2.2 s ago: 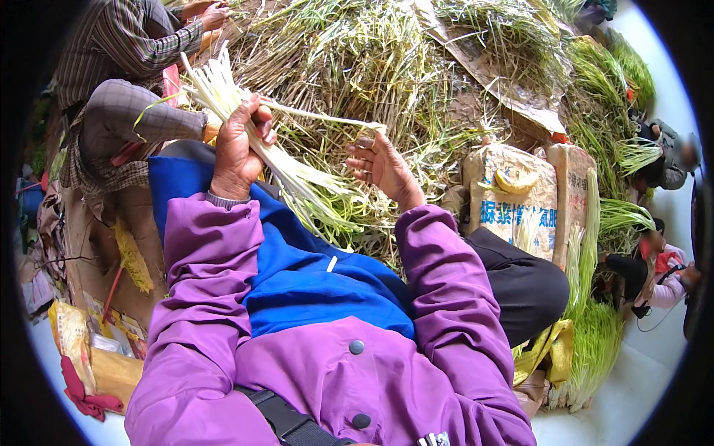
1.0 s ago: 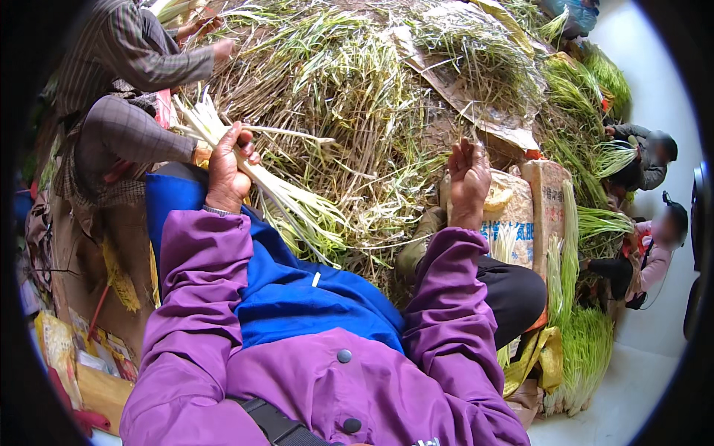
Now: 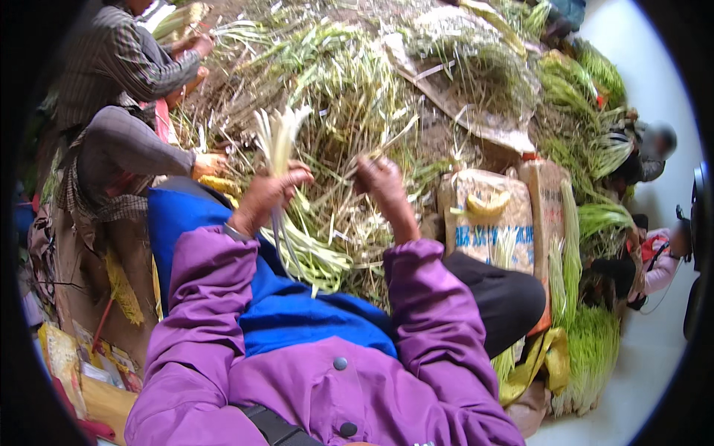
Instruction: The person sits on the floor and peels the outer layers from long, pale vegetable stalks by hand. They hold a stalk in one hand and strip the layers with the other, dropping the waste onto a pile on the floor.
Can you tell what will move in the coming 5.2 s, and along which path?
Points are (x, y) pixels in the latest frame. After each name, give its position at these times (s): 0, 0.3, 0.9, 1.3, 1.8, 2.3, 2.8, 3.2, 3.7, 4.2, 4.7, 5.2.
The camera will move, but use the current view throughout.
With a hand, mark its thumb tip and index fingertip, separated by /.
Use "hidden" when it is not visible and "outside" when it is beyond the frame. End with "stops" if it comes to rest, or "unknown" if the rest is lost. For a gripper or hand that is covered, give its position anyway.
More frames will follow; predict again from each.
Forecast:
bunch of peeled pale stalks: (279, 206) (295, 208) (288, 211) (269, 216) (261, 209) (250, 200) (181, 160) (223, 163) (259, 159) (264, 179) (270, 178) (286, 181)
long pale vegetable stalk: (363, 165) (325, 180) (331, 175) (318, 178) (285, 135) (270, 188) hidden hidden hidden hidden hidden hidden
long pale vegetable stalk: hidden hidden hidden hidden hidden hidden hidden hidden (377, 136) (328, 147) (305, 181) (314, 160)
left hand: (304, 173)/(307, 173) (325, 190)/(326, 193) (315, 184)/(319, 197) (285, 182)/(293, 195) (266, 166)/(283, 169) (244, 151)/(265, 147) (96, 112)/(118, 91) (193, 110)/(220, 98) (264, 130)/(282, 138) (292, 147)/(296, 148) (290, 139)/(292, 146) (306, 152)/(310, 155)
right hand: (360, 158)/(358, 169) (328, 170)/(333, 185) (408, 147)/(408, 156) (485, 166)/(489, 172) (404, 182)/(403, 168) (299, 236)/(307, 235) (348, 235)/(356, 238) (372, 178)/(374, 178) (363, 153)/(368, 154) (334, 176)/(335, 173) (316, 187)/(320, 178) (316, 163)/(310, 165)

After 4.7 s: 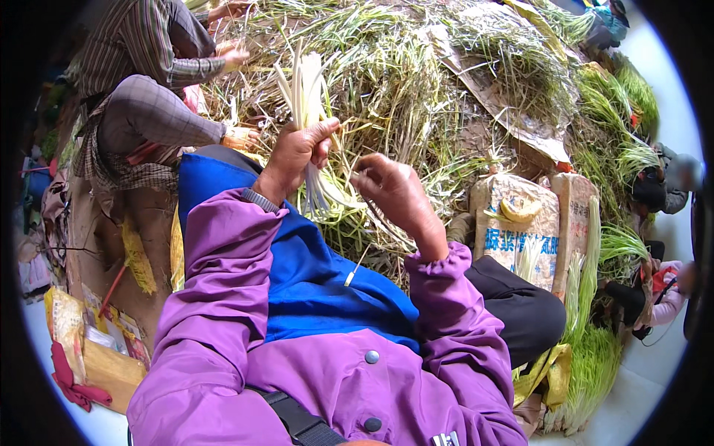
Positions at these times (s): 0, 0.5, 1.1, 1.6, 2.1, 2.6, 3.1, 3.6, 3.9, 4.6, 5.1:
bunch of peeled pale stalks: (311, 162) (328, 167) (293, 147) (239, 131) (288, 148) (303, 159) (308, 158) (335, 173) (336, 175) (334, 181) (334, 173)
long pale vegetable stalk: (348, 169) (360, 148) (328, 110) (296, 104) (318, 116) (331, 152) (337, 149) (362, 168) (362, 154) (364, 175) (363, 170)
left hand: (336, 123)/(338, 131) (352, 139)/(356, 142) (287, 96)/(282, 108) (200, 82)/(202, 92) (294, 101)/(311, 102) (328, 119)/(329, 126) (330, 119)/(333, 129) (361, 148)/(361, 166) (357, 148)/(360, 163) (358, 150)/(361, 168) (356, 144)/(360, 160)
right hand: (360, 177)/(364, 167) (362, 151)/(355, 152) (450, 150)/(446, 150) (521, 209)/(519, 209) (360, 153)/(354, 152) (347, 172)/(354, 171) (347, 175)/(355, 169) (369, 139)/(359, 140) (373, 140)/(363, 143) (382, 150)/(377, 154) (382, 150)/(376, 147)

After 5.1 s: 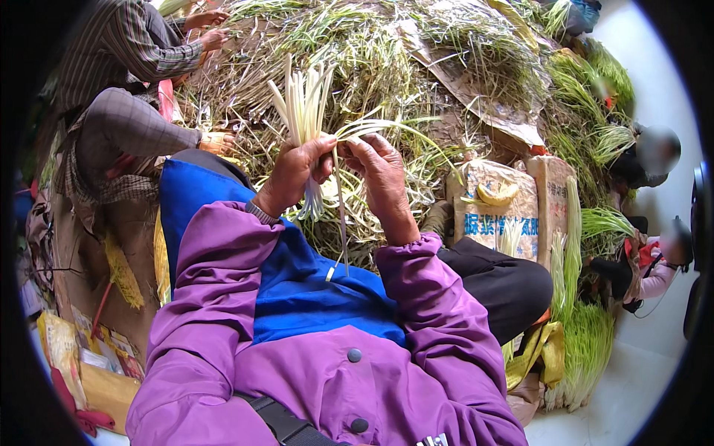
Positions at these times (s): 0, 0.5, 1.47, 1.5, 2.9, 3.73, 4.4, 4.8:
bunch of peeled pale stalks: (309, 167) (314, 173) (243, 137) (242, 139) (277, 174) (303, 176) (257, 143) (279, 141)
long pale vegetable stalk: (337, 162) (343, 162) (282, 115) (276, 113) (371, 146) (330, 142) hidden hidden
left hand: (329, 137)/(334, 152) (337, 144)/(345, 161) (230, 86)/(243, 90) (223, 89)/(236, 92) (296, 134)/(306, 149) (327, 149)/(338, 165) (220, 93)/(246, 91) (279, 113)/(297, 116)
right hand: (354, 141)/(348, 138) (364, 138)/(356, 133) (419, 242)/(422, 244) (424, 243)/(427, 244) (432, 114)/(415, 114) (344, 113)/(343, 109) (347, 183)/(347, 182) (378, 143)/(383, 144)

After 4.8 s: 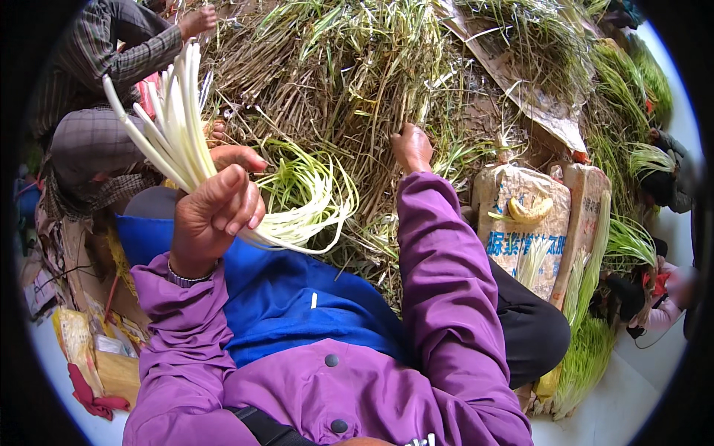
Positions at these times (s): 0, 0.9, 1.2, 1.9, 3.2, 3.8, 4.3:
bunch of peeled pale stalks: (234, 212) (258, 199) (249, 208) (221, 193) (257, 213) (270, 220) (272, 221)
long pale vegetable stalk: (417, 115) (303, 192) (297, 199) (267, 133) (342, 125) (340, 163) (383, 184)
left hand: (228, 165)/(260, 159) (278, 152)/(283, 151) (269, 160)/(270, 158) (188, 135)/(202, 128) (239, 148)/(249, 152) (279, 174)/(297, 181) (306, 189)/(318, 173)
right hand: (396, 136)/(403, 137) (329, 235)/(328, 220) (321, 233)/(323, 218) (439, 149)/(435, 151) (454, 136)/(428, 122) (415, 142)/(409, 123) (397, 159)/(386, 142)

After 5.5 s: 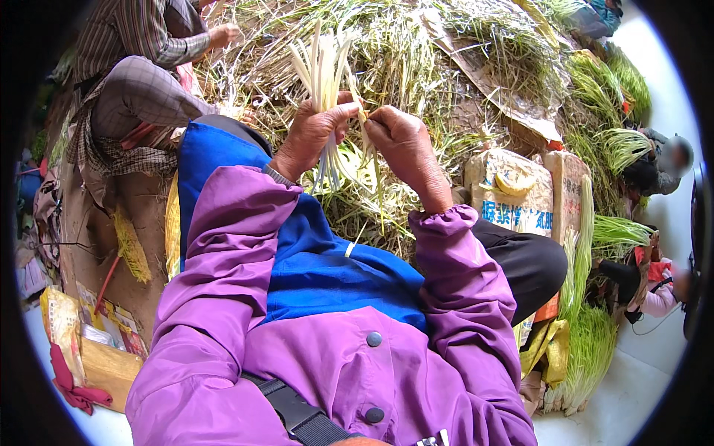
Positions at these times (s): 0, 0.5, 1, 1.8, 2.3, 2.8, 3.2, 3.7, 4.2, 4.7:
bunch of peeled pale stalks: (327, 136) (331, 138) (320, 146) (304, 131) (274, 105) (284, 108) (306, 115) (310, 127) (321, 128) (334, 135)
long pale vegetable stalk: (363, 120) (383, 96) (399, 108) (322, 96) (298, 106) (318, 158) (325, 153) (326, 186) (336, 199) (340, 203)
long pale vegetable stalk: hidden hidden hidden hidden hidden hidden (406, 111) (377, 118) (355, 135) (371, 133)
left hand: (356, 107)/(358, 100) (361, 117)/(367, 111) (354, 132)/(358, 131) (314, 91)/(324, 85) (268, 64)/(285, 61) (275, 64)/(299, 63) (326, 87)/(333, 92) (338, 97)/(341, 99) (343, 95)/(343, 100) (357, 106)/(355, 107)
right hand: (371, 125)/(375, 125) (414, 99)/(405, 103) (585, 93)/(575, 78) (401, 143)/(406, 135) (352, 183)/(357, 196) (403, 144)/(400, 144) (399, 130)/(405, 131) (376, 135)/(375, 132) (366, 158)/(360, 157) (393, 103)/(386, 105)

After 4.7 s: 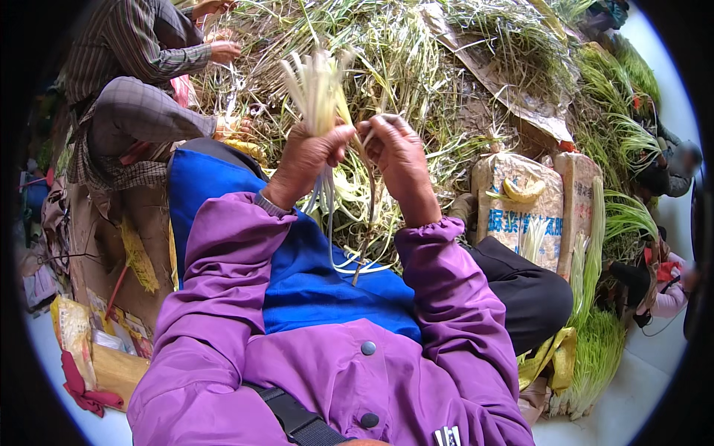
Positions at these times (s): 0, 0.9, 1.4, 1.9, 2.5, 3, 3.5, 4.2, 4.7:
bunch of peeled pale stalks: (321, 156) (274, 136) (296, 149) (312, 154) (269, 142) (253, 134) (299, 159) (311, 149) (287, 131)
long pale vegetable stalk: (330, 229) (310, 213) (313, 226) (319, 231) (310, 211) (303, 203) (315, 227) (327, 224) (329, 175)
long pale vegetable stalk: (361, 151) (308, 107) (376, 120) (342, 136) (323, 104) (276, 83) (360, 121) (331, 136) hidden
left hand: (344, 123)/(343, 124) (275, 85)/(282, 89) (312, 104)/(320, 107) (340, 120)/(341, 126) (267, 91)/(277, 92) (227, 84)/(235, 85) (312, 113)/(325, 121) (324, 114)/(335, 120) (270, 88)/(295, 90)
right hand: (385, 116)/(378, 118) (379, 136)/(375, 133) (374, 120)/(361, 129) (347, 143)/(344, 145) (479, 129)/(477, 131) (487, 153)/(486, 150) (417, 108)/(401, 107) (352, 147)/(353, 146) (385, 164)/(391, 166)

